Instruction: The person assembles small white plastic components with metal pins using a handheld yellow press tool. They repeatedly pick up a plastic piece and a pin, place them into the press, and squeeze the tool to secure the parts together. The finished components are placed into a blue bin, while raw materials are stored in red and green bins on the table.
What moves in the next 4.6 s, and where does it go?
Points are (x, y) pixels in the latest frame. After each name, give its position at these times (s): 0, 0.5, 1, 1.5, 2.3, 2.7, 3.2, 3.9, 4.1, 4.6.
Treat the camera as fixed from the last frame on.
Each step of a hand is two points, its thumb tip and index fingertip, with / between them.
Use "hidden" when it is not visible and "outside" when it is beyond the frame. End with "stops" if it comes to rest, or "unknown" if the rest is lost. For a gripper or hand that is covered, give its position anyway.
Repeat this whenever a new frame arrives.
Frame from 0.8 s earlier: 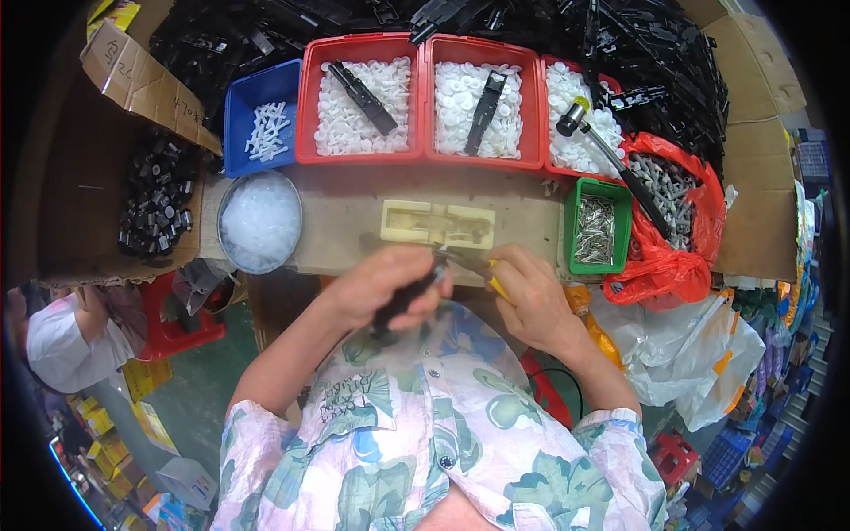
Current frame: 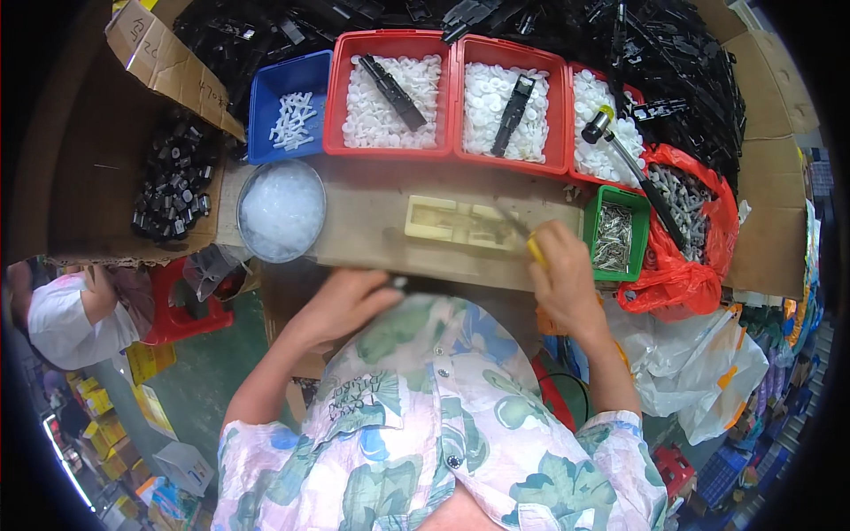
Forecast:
yellow-handled pliers: (526, 236) (529, 219) stops
long black plastic strip: (392, 93) (392, 93) (392, 93) (396, 92) (456, 219) (450, 220) (451, 219) (447, 218) hidden hidden
small shiny metal-faced cap: hidden hidden hidden (225, 161) (256, 168) (356, 203) (376, 209) (406, 213) (423, 216) (433, 217)
left hand: (394, 295)/(380, 294) (280, 245)/(278, 238) (238, 162)/(233, 148) (234, 163)/(221, 157) (245, 171)/(251, 157) (336, 200)/(343, 190) (355, 202)/(363, 200) (384, 201)/(391, 205) (406, 203)/(411, 212) (407, 203)/(415, 206)
right hand: (534, 264)/(534, 247) (534, 245)/(544, 223) (458, 147)/(448, 131) (418, 94)/(408, 88) (467, 237)/(475, 225) (469, 242)/(472, 238) (474, 242)/(472, 238) (455, 238)/(452, 213) (433, 233)/(433, 204) (441, 223)/(450, 205)

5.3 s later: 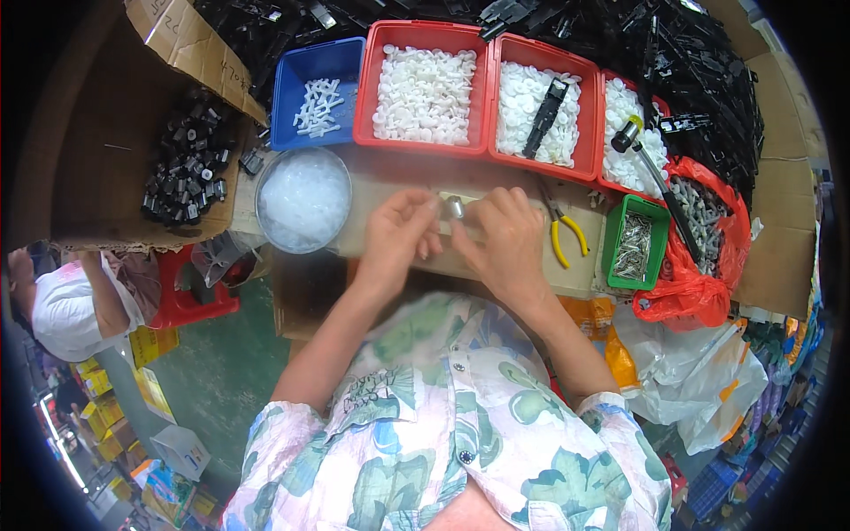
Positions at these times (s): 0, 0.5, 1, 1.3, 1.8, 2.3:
left hand: (432, 199)/(437, 201) (440, 201)/(441, 201) (453, 205)/(442, 200) (455, 206)/(443, 202) (452, 210)/(440, 205) (435, 129)/(423, 123)
right hand: (460, 228)/(471, 219) (457, 229)/(465, 204) (465, 226)/(469, 203) (467, 227)/(470, 210) (572, 229)/(579, 216) (626, 245)/(629, 240)

